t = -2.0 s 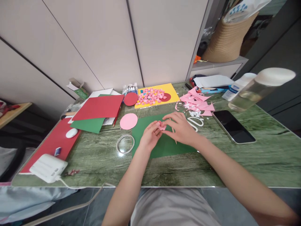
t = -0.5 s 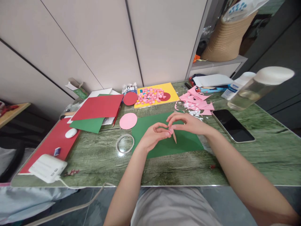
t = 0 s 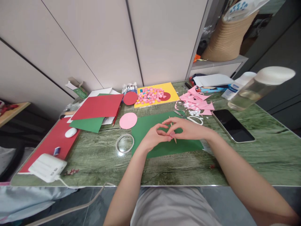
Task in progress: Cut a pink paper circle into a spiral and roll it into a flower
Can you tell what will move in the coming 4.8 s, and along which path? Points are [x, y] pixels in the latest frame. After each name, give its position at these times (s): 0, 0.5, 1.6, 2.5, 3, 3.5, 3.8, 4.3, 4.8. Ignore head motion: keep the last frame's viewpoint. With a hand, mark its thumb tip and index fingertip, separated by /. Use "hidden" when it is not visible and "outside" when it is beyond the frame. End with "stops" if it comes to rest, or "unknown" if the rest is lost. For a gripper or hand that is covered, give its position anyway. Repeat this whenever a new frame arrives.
small rolled pink paper flower: [172, 134] [172, 134] [168, 127] [165, 120] [163, 123] [163, 124] [164, 120] [164, 121] [163, 125]
left hand: [172, 140]/[169, 129] [172, 140]/[168, 127] [170, 132]/[164, 122] [167, 127]/[161, 117] [163, 129]/[163, 119] [162, 130]/[163, 119] [165, 127]/[161, 117] [164, 127]/[161, 119] [162, 129]/[164, 120]
right hand: [172, 136]/[168, 139] [174, 137]/[171, 140] [171, 128]/[167, 130] [167, 121]/[169, 126] [167, 124]/[166, 128] [164, 126]/[165, 129] [164, 123]/[163, 127] [165, 123]/[165, 128] [163, 127]/[165, 132]

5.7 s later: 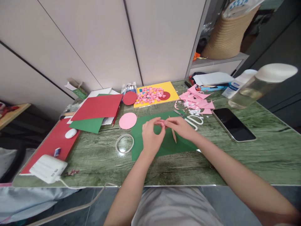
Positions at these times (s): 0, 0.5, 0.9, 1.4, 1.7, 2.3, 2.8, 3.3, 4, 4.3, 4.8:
small rolled pink paper flower: [162, 123] [163, 124] [163, 122] [161, 121] [161, 121] [162, 123] [167, 126] [169, 131] [165, 126] [163, 125] [163, 122]
left hand: [163, 126]/[160, 119] [163, 129]/[162, 120] [163, 127]/[161, 119] [163, 125]/[159, 119] [162, 126]/[160, 119] [162, 127]/[160, 118] [168, 128]/[160, 120] [170, 134]/[165, 124] [165, 127]/[161, 121] [166, 127]/[160, 121] [165, 126]/[159, 119]
right hand: [164, 123]/[163, 129] [164, 126]/[164, 128] [164, 122]/[162, 127] [166, 121]/[165, 125] [168, 125]/[162, 124] [167, 126]/[164, 126] [169, 124]/[168, 128] [169, 131]/[171, 133] [167, 125]/[169, 127] [167, 126]/[165, 126] [166, 125]/[165, 124]

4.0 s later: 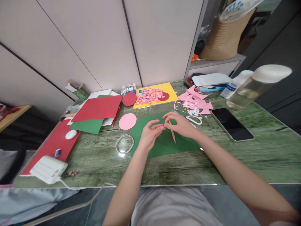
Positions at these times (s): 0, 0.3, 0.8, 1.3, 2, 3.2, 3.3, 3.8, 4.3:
small rolled pink paper flower: [164, 126] [162, 125] [162, 123] stops
right hand: [166, 125]/[167, 127] [166, 126]/[164, 126] [165, 125]/[164, 124] [165, 123]/[163, 123] [166, 125]/[160, 123] [165, 124]/[161, 124] stops

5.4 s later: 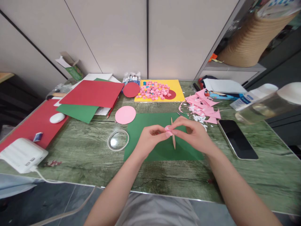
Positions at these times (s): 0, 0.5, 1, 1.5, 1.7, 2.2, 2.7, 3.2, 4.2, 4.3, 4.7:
small rolled pink paper flower: [168, 129] [169, 131] [170, 132] [171, 134] [172, 134] [172, 135] [171, 134] [171, 134] [172, 134] [170, 133] [166, 127]
left hand: [171, 134]/[171, 134] [172, 137]/[171, 136] [173, 138]/[171, 138] [174, 137]/[171, 138] [173, 137]/[171, 138] [173, 138]/[172, 138] [174, 138]/[171, 137] [174, 139]/[171, 138] [175, 139]/[172, 140] [173, 137]/[170, 137] [168, 132]/[167, 132]
right hand: [172, 132]/[169, 130] [172, 132]/[168, 129] [173, 134]/[170, 132] [173, 135]/[170, 134] [173, 135]/[171, 133] [172, 134]/[173, 134] [173, 134]/[172, 133] [172, 132]/[172, 134] [209, 109]/[216, 97] [205, 109]/[209, 99] [171, 133]/[167, 132]

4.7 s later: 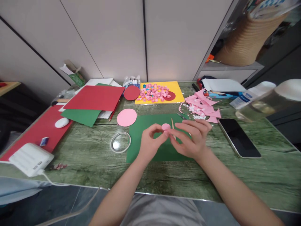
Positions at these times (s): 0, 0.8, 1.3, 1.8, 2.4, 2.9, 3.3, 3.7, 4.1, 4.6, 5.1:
small rolled pink paper flower: [166, 128] [165, 128] [166, 128] [166, 130] [169, 132] [171, 132] [168, 130] [170, 138] hidden hidden hidden
left hand: [169, 132]/[167, 132] [164, 129]/[166, 135] [166, 129]/[166, 134] [165, 131]/[164, 133] [166, 133]/[167, 135] [169, 132]/[170, 137] [164, 128]/[168, 136] [170, 131]/[175, 135] [164, 134]/[166, 135] [151, 202]/[156, 200] [147, 200]/[154, 198]
right hand: [172, 133]/[168, 132] [171, 133]/[168, 133] [171, 130]/[170, 132] [170, 131]/[169, 131] [168, 135]/[169, 132] [170, 134]/[174, 137] [176, 126]/[169, 129] [196, 114]/[184, 116] [298, 218]/[290, 225] unknown

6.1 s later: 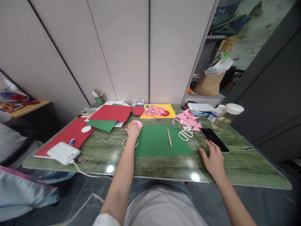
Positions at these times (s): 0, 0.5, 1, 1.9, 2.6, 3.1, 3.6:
pink paper circle: [136, 125] [138, 124] [137, 123] [140, 117] [167, 129] [164, 128] [162, 130]
left hand: [139, 126]/[136, 123] [137, 125]/[134, 122] [136, 125]/[133, 122] [142, 120]/[141, 119] [161, 128]/[165, 129] [158, 126]/[157, 122] unknown
right hand: [202, 149]/[205, 141] [204, 149]/[207, 142] [205, 149]/[208, 142] [202, 149]/[204, 143] [172, 129]/[172, 131] [171, 129]/[171, 131] [170, 130]/[169, 131]

